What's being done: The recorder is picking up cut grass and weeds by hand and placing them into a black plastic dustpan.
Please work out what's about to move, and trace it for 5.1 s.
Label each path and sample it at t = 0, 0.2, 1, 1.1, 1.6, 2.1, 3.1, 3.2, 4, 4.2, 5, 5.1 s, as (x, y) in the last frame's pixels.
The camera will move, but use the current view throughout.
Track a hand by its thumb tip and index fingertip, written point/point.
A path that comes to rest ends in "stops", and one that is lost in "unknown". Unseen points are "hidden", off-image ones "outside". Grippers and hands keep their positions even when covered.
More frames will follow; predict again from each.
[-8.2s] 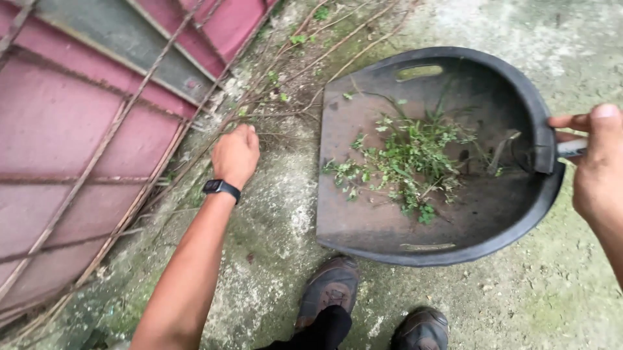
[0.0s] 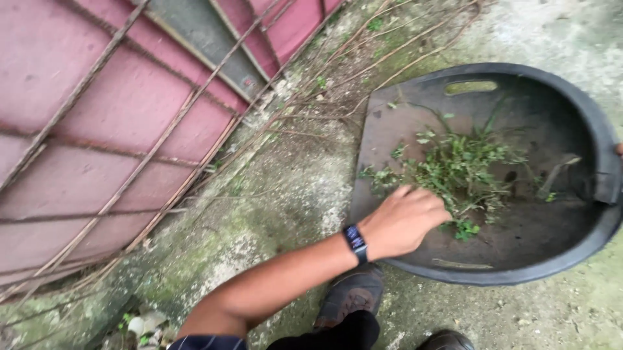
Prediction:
black plastic dustpan with long handle: hidden (480, 176) (482, 180) (486, 181) (517, 180) outside outside (617, 51) (614, 39) (607, 43) (595, 63) (597, 65)
left hand: (434, 230)/(444, 210) (430, 272)/(435, 243) (408, 281)/(427, 256) (414, 281)/(430, 256) (426, 307)/(443, 253) (374, 328)/(371, 282) (406, 23)/(402, 13) (407, 5)/outside outside outside (554, 7)/outside (553, 25)/(592, 6)

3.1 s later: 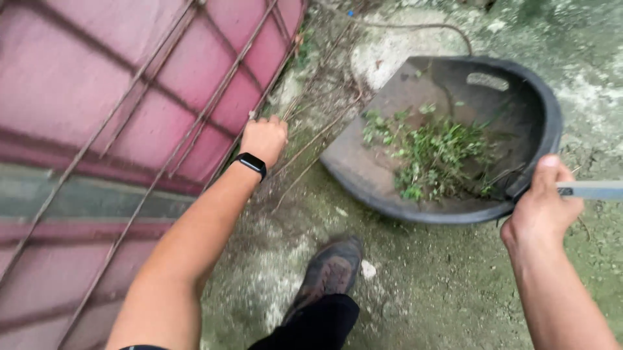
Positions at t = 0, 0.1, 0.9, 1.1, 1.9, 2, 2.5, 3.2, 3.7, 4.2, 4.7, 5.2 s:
black plastic dustpan with long handle: (450, 141) (442, 145) (440, 134) (437, 137) (446, 144) (451, 144) (437, 140) (442, 142) (433, 147) (435, 145) (432, 140) (416, 153)
dry orange-brown leaf: hidden hidden hidden hidden (307, 37) (307, 37) (313, 47) (406, 146) (406, 146) (406, 146) (406, 146) hidden
left hand: (285, 142)/(280, 135) (286, 125)/(283, 120) (304, 64)/(301, 55) (306, 63)/(301, 59) (389, 116)/(416, 104) (392, 129)/(417, 110) (329, 75)/(319, 51) (343, 79)/(346, 74) (303, 51)/(302, 41) (305, 44)/(299, 41) (338, 75)/(340, 78) (432, 174)/(445, 160)
right hand: (559, 161)/(543, 168) (552, 158)/(541, 160) (536, 138)/(529, 141) (536, 143)/(531, 147) (547, 143)/(543, 146) (555, 139)/(551, 141) (542, 132)/(536, 138) (553, 136)/(545, 140) (537, 153)/(534, 157) (539, 162)/(537, 165) (538, 143)/(537, 148) (534, 140)/(532, 149)

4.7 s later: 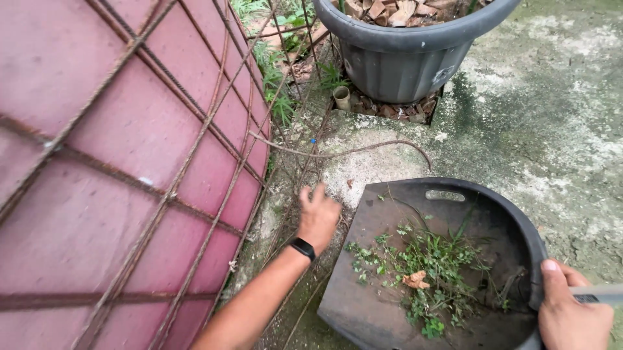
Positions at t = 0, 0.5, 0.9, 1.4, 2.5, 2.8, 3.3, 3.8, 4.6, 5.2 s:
black plastic dustpan with long handle: (438, 264) (435, 298) (442, 295) (434, 296) (504, 258) outside hidden outside outside outside
dry orange-brown leaf: (416, 280) hidden hidden hidden (484, 271) outside outside outside outside outside
left hand: (325, 208)/(328, 211) (471, 343)/(478, 319) (441, 346)/(442, 331) (416, 333)/(418, 322) outside outside unknown
right hand: (551, 267)/(550, 269) (561, 287)/(556, 286) (550, 292)/(537, 302) (553, 288)/(538, 304) outside/(603, 317) outside unknown

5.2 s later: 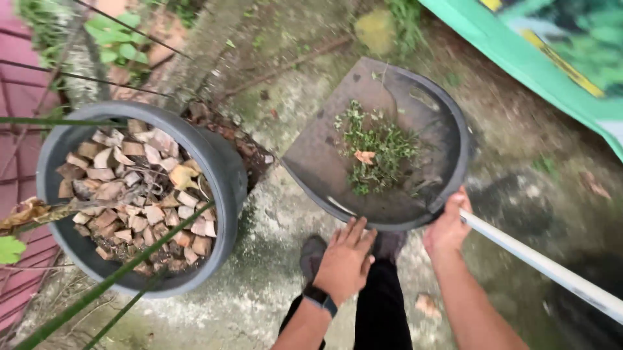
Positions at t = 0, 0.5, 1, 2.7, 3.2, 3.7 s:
black plastic dustpan with long handle: (382, 148) (359, 103) (344, 106) (324, 108) (333, 106) (340, 106)
dry orange-brown leaf: (365, 157) (349, 118) (335, 119) (322, 123) (329, 119) (335, 118)
left hand: (369, 258)/(372, 231) (383, 301)/(380, 275) (372, 328)/(369, 299) unknown
right hand: (457, 193)/(457, 183) (439, 142)/(440, 139) (416, 166)/(432, 153) (448, 168)/(454, 156) (457, 139)/(457, 130) (459, 100)/(454, 98)

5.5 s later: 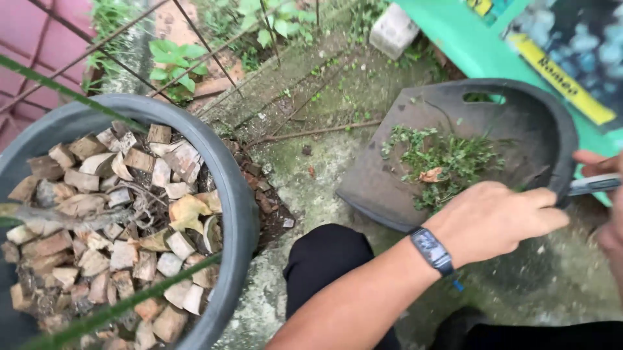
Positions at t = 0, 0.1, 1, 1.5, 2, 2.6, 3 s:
black plastic dustpan with long handle: hidden (465, 148) (551, 123) (509, 115) (503, 118) (503, 117) (496, 118)
dry orange-brown leaf: hidden (439, 167) (523, 142) (479, 134) (470, 136) (469, 135) (464, 134)
small bright green weed tuft: hidden (525, 182) (598, 160) (562, 155) (549, 158) (547, 156) (543, 151)
left hand: (538, 240)/(557, 228) (552, 230)/(557, 218) (385, 59)/(383, 49) (366, 96)/(362, 96) (375, 111)/(363, 109) (375, 99)/(356, 105) (357, 104)/(351, 107)

